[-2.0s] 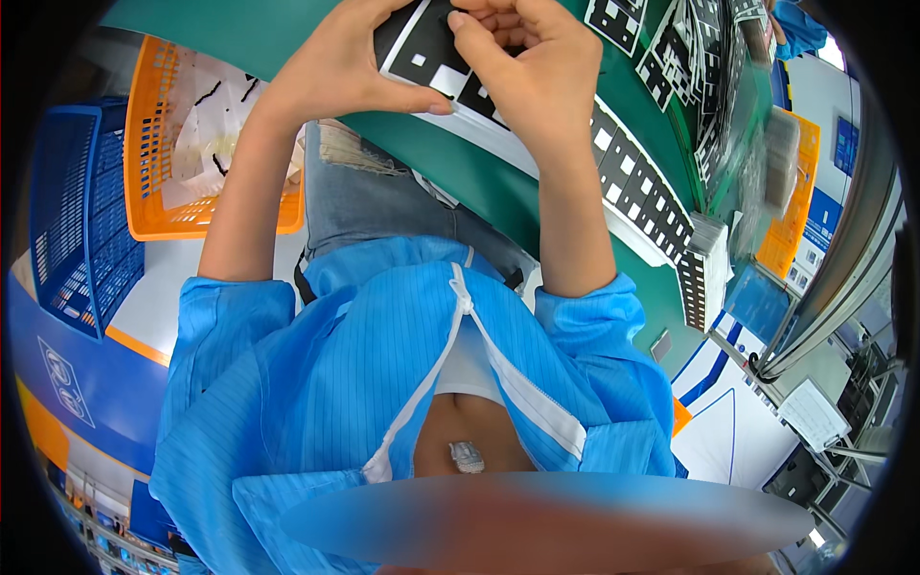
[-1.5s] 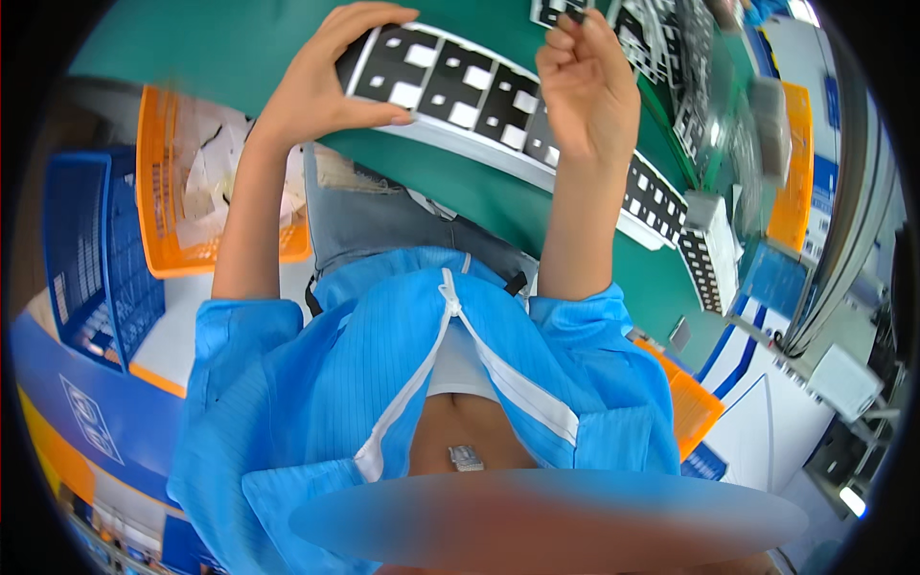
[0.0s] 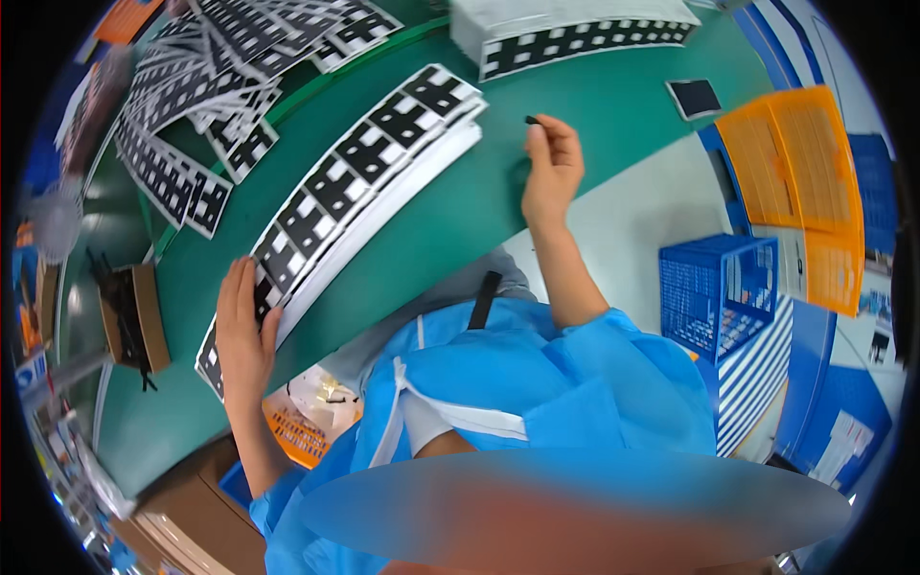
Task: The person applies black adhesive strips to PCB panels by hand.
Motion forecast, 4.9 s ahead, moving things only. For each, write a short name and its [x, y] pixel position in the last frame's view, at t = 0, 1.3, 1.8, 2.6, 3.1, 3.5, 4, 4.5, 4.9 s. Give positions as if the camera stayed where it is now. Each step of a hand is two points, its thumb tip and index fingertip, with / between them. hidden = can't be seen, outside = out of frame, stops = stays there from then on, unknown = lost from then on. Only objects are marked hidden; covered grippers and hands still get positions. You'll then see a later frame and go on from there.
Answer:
white liner sheet with black die-cut pads: [319, 201] [259, 182] stops
white liner sheet with black die-cut pads: hidden [316, 230] [339, 227] stops
small stick of stacked black adhesive pieces: [532, 121] [526, 105] [511, 103] [519, 114] [472, 126] [476, 125] [464, 124] [462, 126] [455, 128]
left hand: [265, 307]/[246, 261] [346, 264]/[300, 180] [341, 269]/[311, 182] [447, 206]/[451, 149] [452, 216]/[451, 161] stops
right hand: [529, 127]/[531, 115] [530, 109]/[528, 99] [518, 105]/[509, 99] [523, 122]/[512, 103] [471, 134]/[465, 123] [478, 136]/[473, 122] [468, 130]/[462, 118] [466, 133]/[463, 123] [461, 139]/[454, 123]

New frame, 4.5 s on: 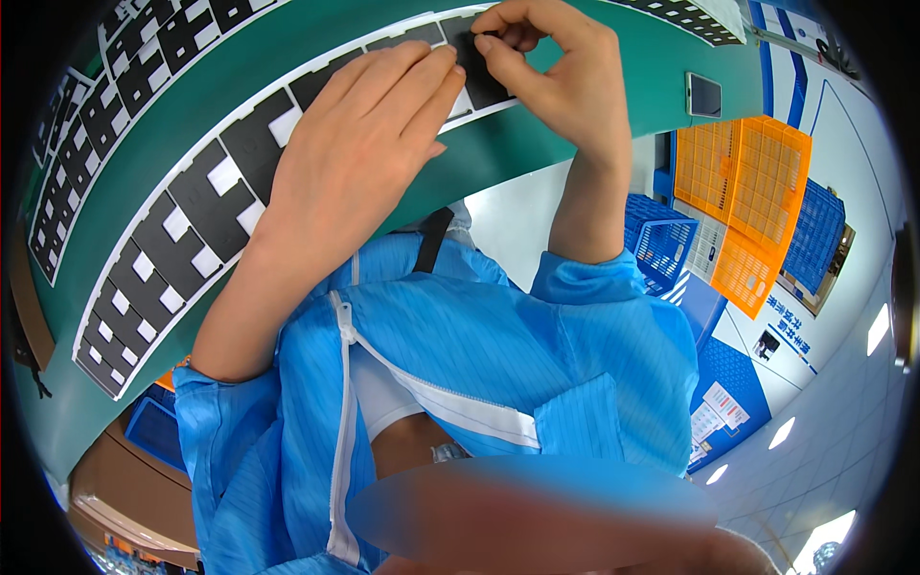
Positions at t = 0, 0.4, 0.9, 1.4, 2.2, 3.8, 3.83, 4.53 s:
small stick of stacked black adhesive pieces: [482, 33] [471, 32] [477, 28] [492, 77] [432, 56] [402, 72] [393, 73] [376, 66]
right hand: [483, 44]/[485, 29] [472, 49]/[472, 24] [473, 54]/[478, 38] [482, 90]/[487, 72] [413, 62]/[421, 52] [400, 83]/[399, 67] [386, 87]/[385, 70] [360, 93]/[360, 76]

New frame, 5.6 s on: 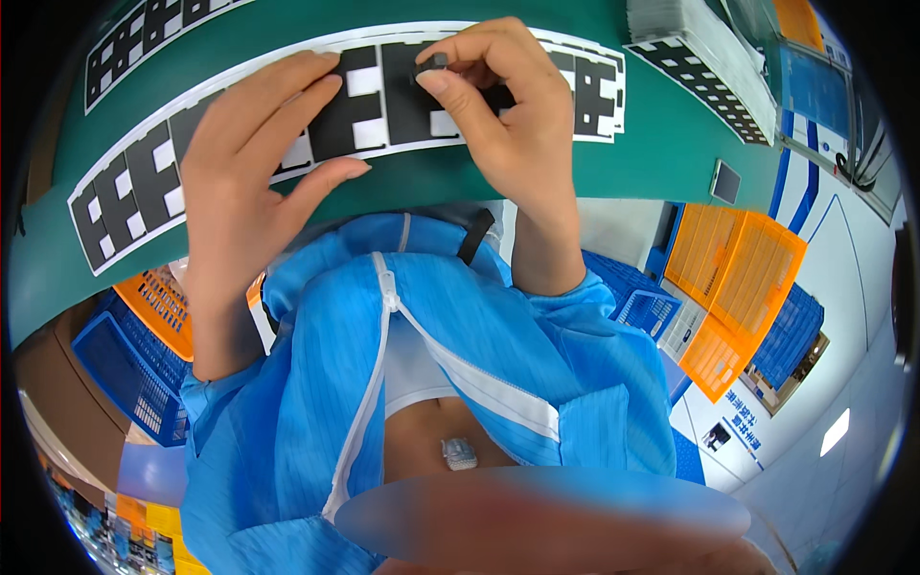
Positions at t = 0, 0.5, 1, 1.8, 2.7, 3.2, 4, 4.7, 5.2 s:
small stick of stacked black adhesive pieces: [431, 63] [432, 55] [430, 111] [388, 109] [367, 58] [399, 24] [330, 36] [318, 101] [228, 157]
left hand: [338, 164]/[332, 81] [337, 155]/[331, 82] [345, 152]/[335, 81] [328, 169]/[311, 73] [305, 167]/[278, 82] [304, 170]/[274, 82] [265, 183]/[216, 98] [253, 195]/[189, 119] [225, 215]/[162, 143]
right hand: [425, 76]/[431, 60] [435, 62]/[439, 46] [420, 130]/[424, 109] [379, 134]/[380, 109] [355, 76]/[361, 57] [392, 44]/[400, 20] [300, 89]/[302, 66] [295, 140]/[299, 109] [232, 179]/[222, 161]

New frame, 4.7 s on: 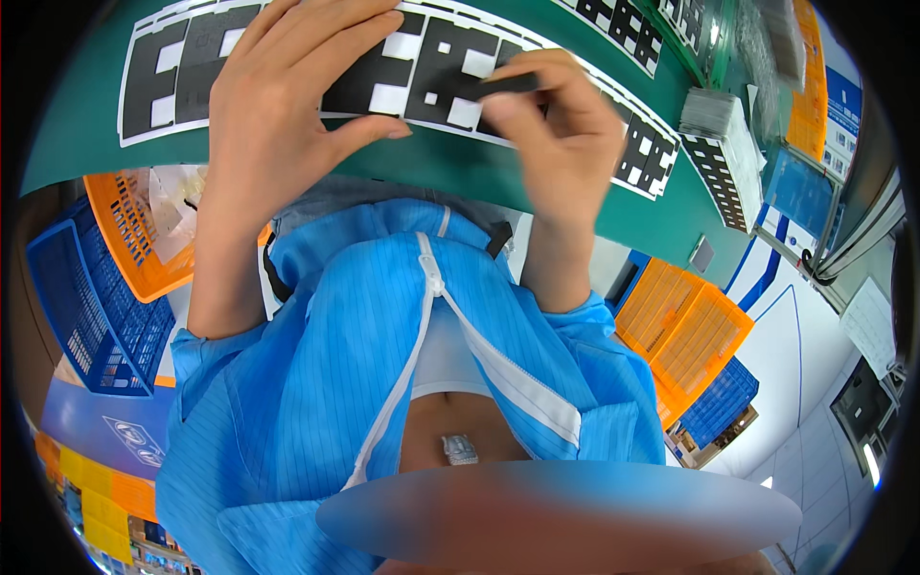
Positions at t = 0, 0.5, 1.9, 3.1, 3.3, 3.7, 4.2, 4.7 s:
small stick of stacked black adhesive pieces: [506, 85] [382, 80] outside [305, 60] [321, 40] [213, 40] [219, 61] [238, 8]
left hand: [375, 130]/[358, 20] [327, 137]/[299, 25] [291, 129]/[237, 7] [276, 122]/[232, 27] unknown
right hand: [462, 103]/[486, 81] [368, 103]/[378, 81] [321, 28]/[336, 8] [297, 90]/[304, 63] [311, 67]/[315, 45] [199, 85]/[202, 56] [223, 72]/[223, 57] [238, 1]/outside

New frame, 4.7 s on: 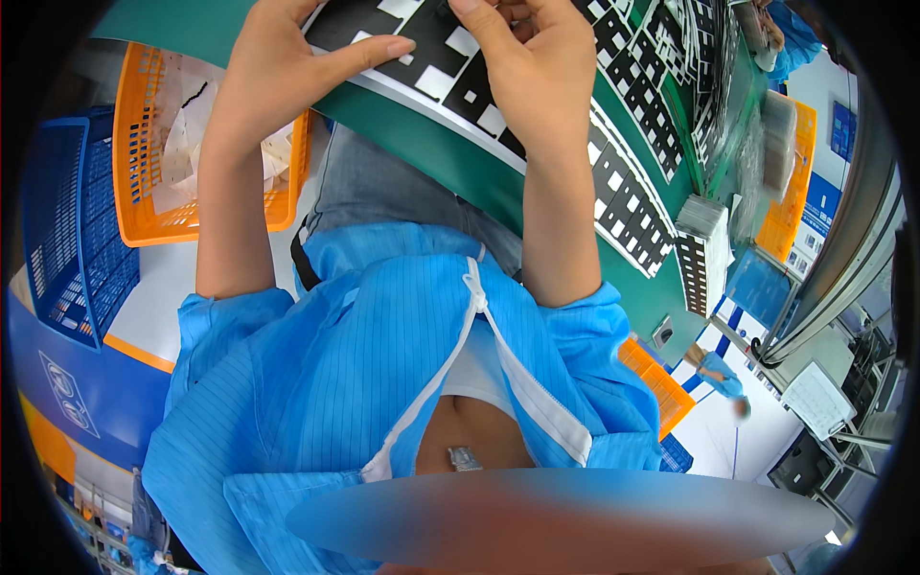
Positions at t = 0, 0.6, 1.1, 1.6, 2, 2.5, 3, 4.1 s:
white liner sheet with black die-cut pads: [592, 151] [592, 151] [592, 151] [592, 151] [592, 151] [592, 151] [592, 151] [555, 131]
small stick of stacked black adhesive pieces: [448, 6] hidden hidden [455, 10] hidden hidden hidden [648, 28]
left hand: [398, 58]/outside [405, 52]/outside [401, 37]/outside [403, 32]/outside [401, 34]/outside [407, 29]/outside [405, 39]/outside [395, 45]/outside
right hand: outside/[461, 5] outside outside [455, 13]/[470, 10] [483, 4]/outside outside outside [629, 35]/[645, 12]

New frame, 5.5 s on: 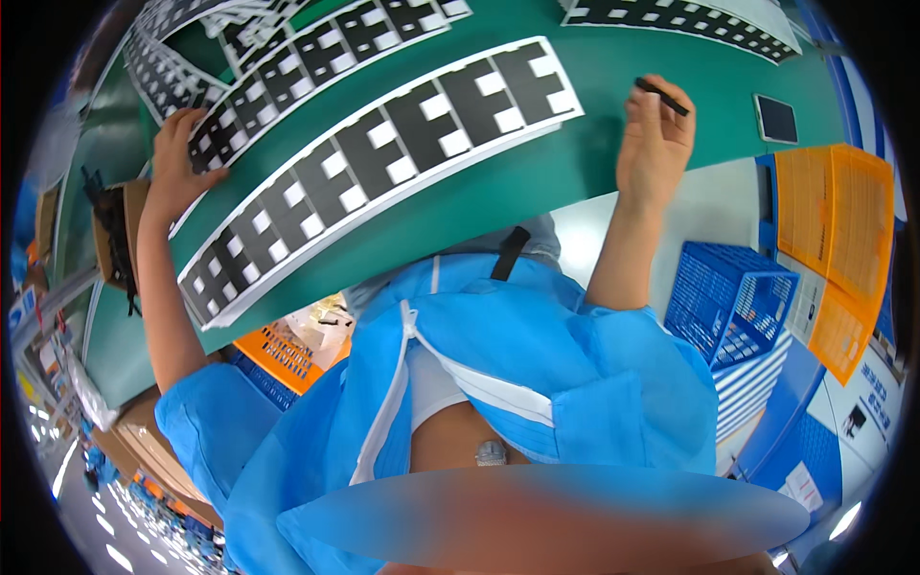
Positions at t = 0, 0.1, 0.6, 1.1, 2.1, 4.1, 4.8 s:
white liner sheet with black die-cut pads: [305, 69] [311, 64] [283, 78] stops
small stick of stacked black adhesive pieces: [661, 96] [649, 98] [558, 59] [543, 72] [541, 55] [566, 55] [623, 81]
left hand: [209, 165]/[198, 105] [228, 146]/[217, 84] [470, 168]/[489, 111] [474, 164]/[494, 107] unknown
right hand: [643, 92]/[656, 80] [629, 94]/[644, 79] [537, 76]/[536, 58] [535, 73]/[531, 59] [530, 66]/[527, 46] [549, 69]/[547, 49] [578, 95]/[586, 74]

